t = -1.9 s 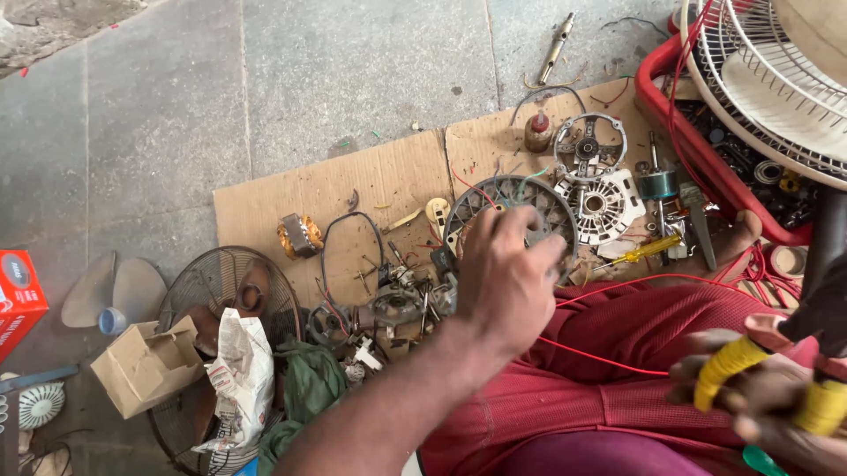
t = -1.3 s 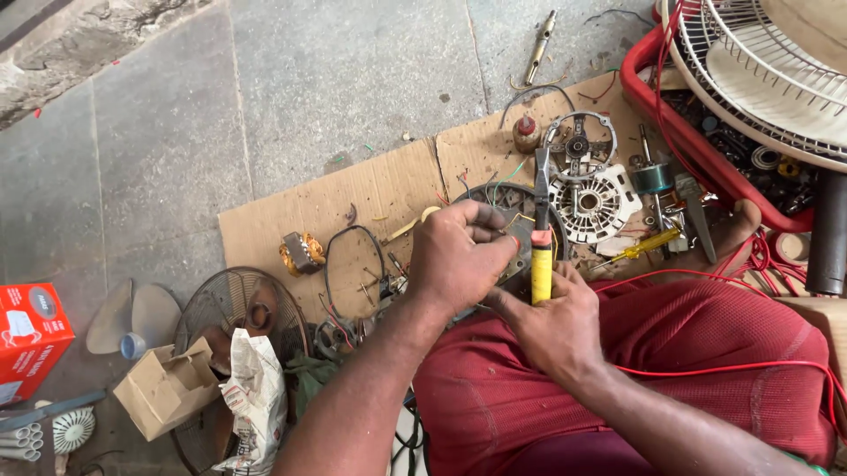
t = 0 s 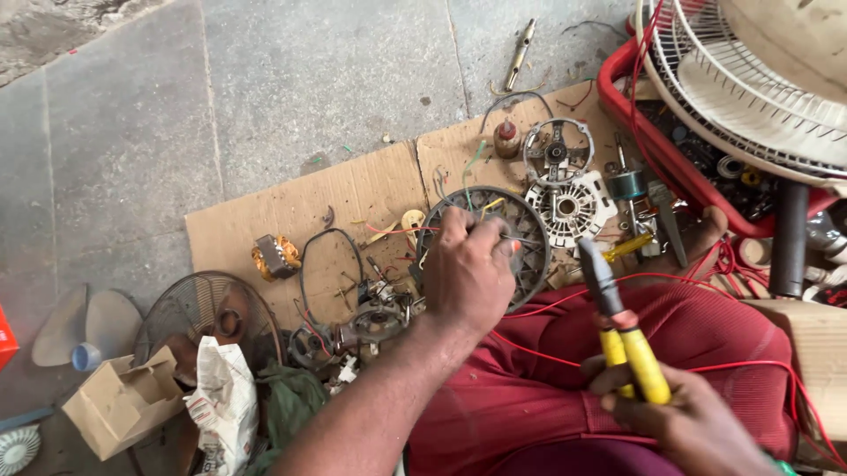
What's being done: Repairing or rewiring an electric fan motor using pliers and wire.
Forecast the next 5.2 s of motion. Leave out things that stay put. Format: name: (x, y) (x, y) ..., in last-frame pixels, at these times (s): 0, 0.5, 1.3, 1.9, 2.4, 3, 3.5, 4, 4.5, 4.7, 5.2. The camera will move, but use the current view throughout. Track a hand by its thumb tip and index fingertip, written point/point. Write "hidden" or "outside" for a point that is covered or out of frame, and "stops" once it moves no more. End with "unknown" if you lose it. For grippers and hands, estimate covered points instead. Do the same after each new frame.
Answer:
yellow-handled pliers: (618, 321) (548, 312) (542, 312) (541, 310) (551, 311) (548, 317) (541, 323) (540, 325) (550, 329) stops
right hand: (606, 401)/(594, 371) (538, 391)/(528, 371) (547, 407)/(528, 383) (548, 405)/(520, 379) (545, 393)/(529, 383) (531, 385)/(530, 381) (541, 405)/(534, 395) (542, 414)/(518, 391) (559, 418)/(522, 377) (569, 433)/(523, 390) (555, 424)/(541, 400)

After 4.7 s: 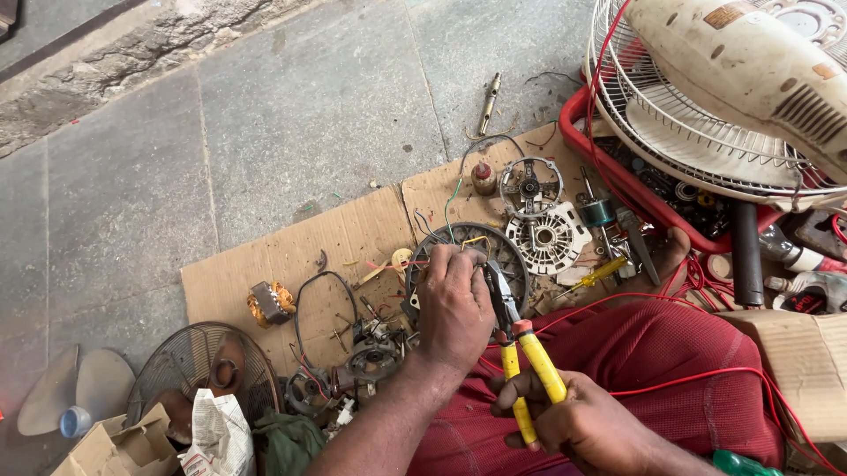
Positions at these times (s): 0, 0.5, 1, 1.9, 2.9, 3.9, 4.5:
yellow-handled pliers: (517, 331) (515, 332) (520, 333) (569, 344) (625, 389) stops
copper-wound motor stator with lead wires: hidden hidden hidden (444, 290) (447, 273) stops
right hand: (552, 444)/(507, 407) (539, 437)/(525, 415) (530, 431)/(526, 418) (608, 430)/(577, 393) (507, 283)/(500, 278) (511, 285)/(497, 290) (507, 301)/(500, 293)

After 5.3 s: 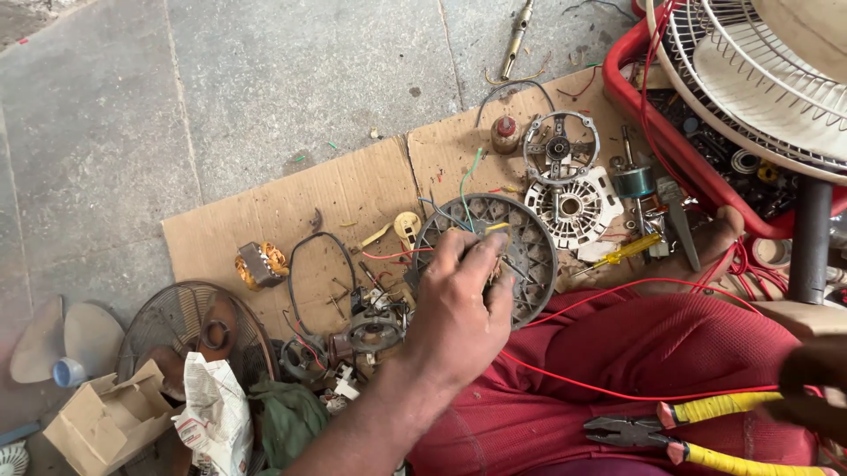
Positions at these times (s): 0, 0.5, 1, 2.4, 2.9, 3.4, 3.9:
yellow-handled pliers: (668, 434) (672, 449) hidden (548, 336) (559, 336) (547, 334) (538, 332)
copper-wound motor stator with lead wires: (463, 267) (457, 279) (458, 271) (451, 283) (464, 277) (477, 271) (472, 266)
left hand: (511, 281)/(505, 237) (506, 269)/(521, 267) (500, 263)/(501, 259) (492, 269)/(503, 251) (487, 267)/(494, 272) (498, 262)/(497, 254) (486, 254)/(492, 251)
right hand: (671, 342)/(678, 318) (756, 473)/(750, 439) unknown

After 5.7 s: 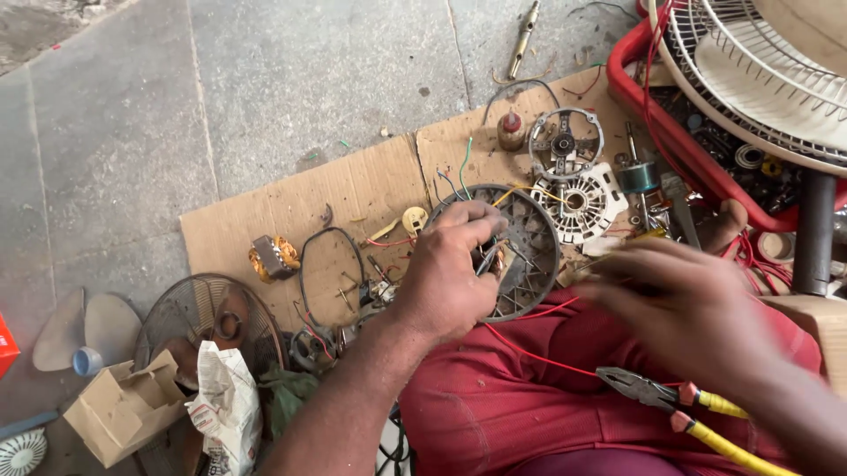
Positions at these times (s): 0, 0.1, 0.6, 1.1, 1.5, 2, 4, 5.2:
yellow-handled pliers: (682, 405) (682, 405) (682, 405) (682, 405) (682, 405) (682, 405) hidden (531, 407)
copper-wound motor stator with lead wires: (487, 259) (490, 258) (487, 260) (486, 263) (492, 263) (490, 260) (463, 290) (439, 298)
left hand: (488, 267)/(502, 225) (490, 270)/(506, 224) (487, 271)/(507, 228) (491, 268)/(507, 229) (484, 270)/(507, 231) (489, 268)/(508, 236) (469, 326)/(462, 246) (488, 348)/(489, 338)
right hand: (597, 298)/(601, 267) (529, 282)/(536, 245) (525, 260)/(519, 253) (512, 261)/(513, 255) (525, 254)/(514, 255) (514, 258)/(517, 253) unknown

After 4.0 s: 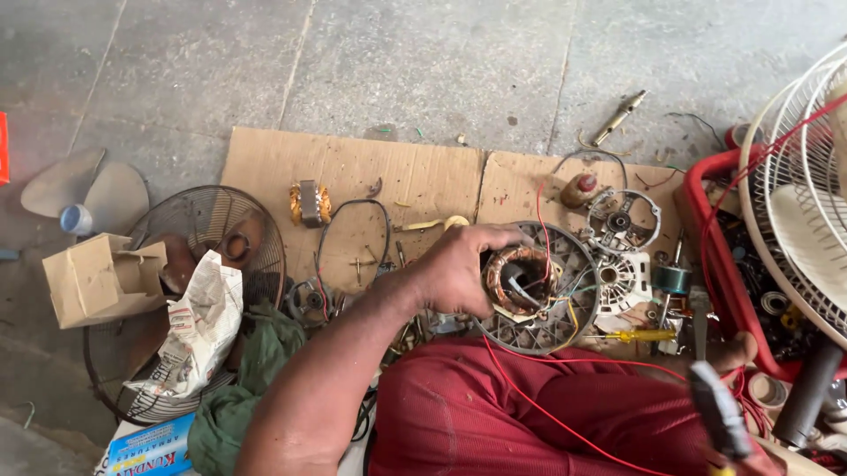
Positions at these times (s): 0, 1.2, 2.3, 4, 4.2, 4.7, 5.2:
yellow-handled pliers: hidden (556, 391) (545, 395) (553, 445) stops
left hand: (509, 312)/(531, 243) (524, 335)/(526, 329) (506, 330)/(516, 339) (505, 330)/(520, 324) (507, 337)/(522, 330) stops

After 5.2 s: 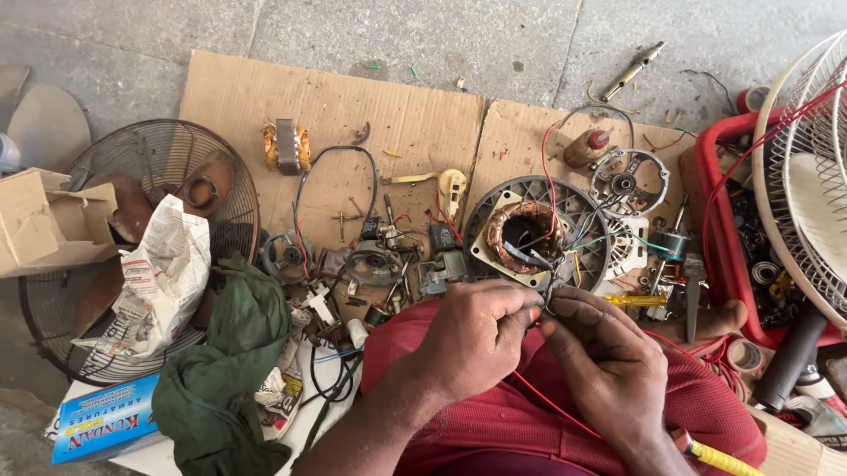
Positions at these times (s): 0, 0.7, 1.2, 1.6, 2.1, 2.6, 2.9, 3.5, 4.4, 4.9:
left hand: (531, 307)/(541, 300) (528, 306)/(534, 314) (512, 294)/(514, 296) (540, 297)/(549, 290) (535, 296)/(547, 291) (542, 299)/(543, 284) (537, 297)/(542, 289) (532, 294)/(530, 281) stops
right hand: (550, 331)/(555, 305) (561, 316)/(555, 312) (558, 319)/(547, 306) (554, 321)/(544, 308) (610, 329)/(595, 313) (560, 292)/(549, 288) (558, 279)/(547, 288) (561, 283)/(545, 279) (548, 271)/(541, 272) (555, 284)/(542, 281)

